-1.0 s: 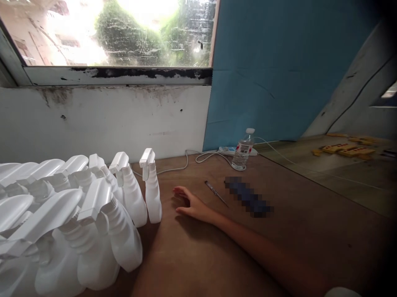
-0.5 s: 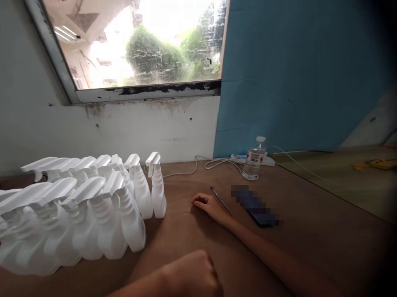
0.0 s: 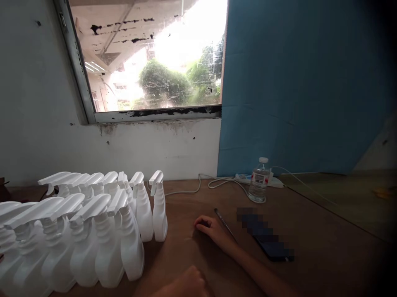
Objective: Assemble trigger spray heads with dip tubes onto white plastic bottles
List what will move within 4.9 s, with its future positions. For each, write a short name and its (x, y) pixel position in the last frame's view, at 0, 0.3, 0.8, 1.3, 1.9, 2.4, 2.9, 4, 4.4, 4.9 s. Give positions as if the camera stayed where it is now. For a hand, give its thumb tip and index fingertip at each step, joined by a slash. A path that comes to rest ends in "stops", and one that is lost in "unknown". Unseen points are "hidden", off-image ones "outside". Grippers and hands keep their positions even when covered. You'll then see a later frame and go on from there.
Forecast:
white plastic bottle: (160, 216) (160, 216) (160, 216) (171, 208) (191, 216) (193, 219) (193, 220) (186, 195) (189, 174) (194, 170)
white trigger spray head: (156, 178) (156, 178) (156, 178) (174, 171) (190, 163) (189, 163) (189, 164) (188, 254) (194, 248) (194, 235)
thin translucent dip tube: hidden hidden hidden hidden hidden hidden hidden outside (245, 285) (225, 263)
left hand: outside outside outside (215, 280)/(206, 286) (193, 232)/(185, 222) (189, 233)/(190, 232) (189, 234)/(187, 224) (185, 205)/(180, 202) (190, 187)/(186, 185) (196, 182)/(192, 180)
right hand: (196, 226)/(196, 227) (196, 226)/(196, 228) (179, 205)/(177, 201) (167, 187)/(172, 181) (184, 170)/(188, 171) (187, 170)/(192, 168) (189, 172)/(193, 168) (201, 243)/(189, 244) (205, 242)/(199, 248) (205, 232)/(202, 239)

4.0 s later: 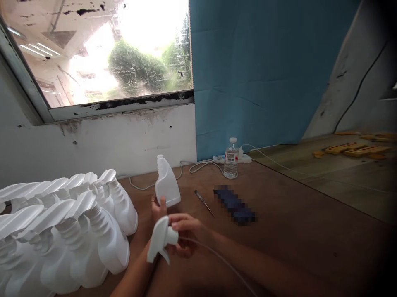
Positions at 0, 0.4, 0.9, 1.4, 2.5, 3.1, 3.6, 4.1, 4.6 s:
white plastic bottle: (166, 184) (169, 163) (174, 159) (178, 158) (174, 159) stops
white trigger spray head: (161, 238) (172, 231) (173, 220) (175, 210) (174, 195) (168, 194) stops
thin translucent dip tube: (222, 259) (203, 228) (187, 204) (182, 197) (174, 236) (185, 216) stops
slim metal tool with dark handle: (204, 203) (204, 203) (204, 203) (204, 203) (204, 203) (199, 197) (195, 192) (182, 193) (178, 206)
left hand: (165, 193)/(161, 192) (171, 175)/(167, 174) (178, 169)/(173, 168) (181, 169)/(175, 167) (176, 188)/(176, 190) (165, 181)/(166, 189) (167, 185)/(166, 189) (169, 186)/(168, 190) (170, 185)/(167, 190)
right hand: (173, 225)/(163, 228) (182, 223)/(177, 228) (183, 214)/(180, 220) (183, 206)/(178, 211) (175, 196)/(174, 200) (195, 192)/(192, 192) (193, 184)/(193, 182) (181, 191)/(182, 194) (177, 206)/(171, 205)

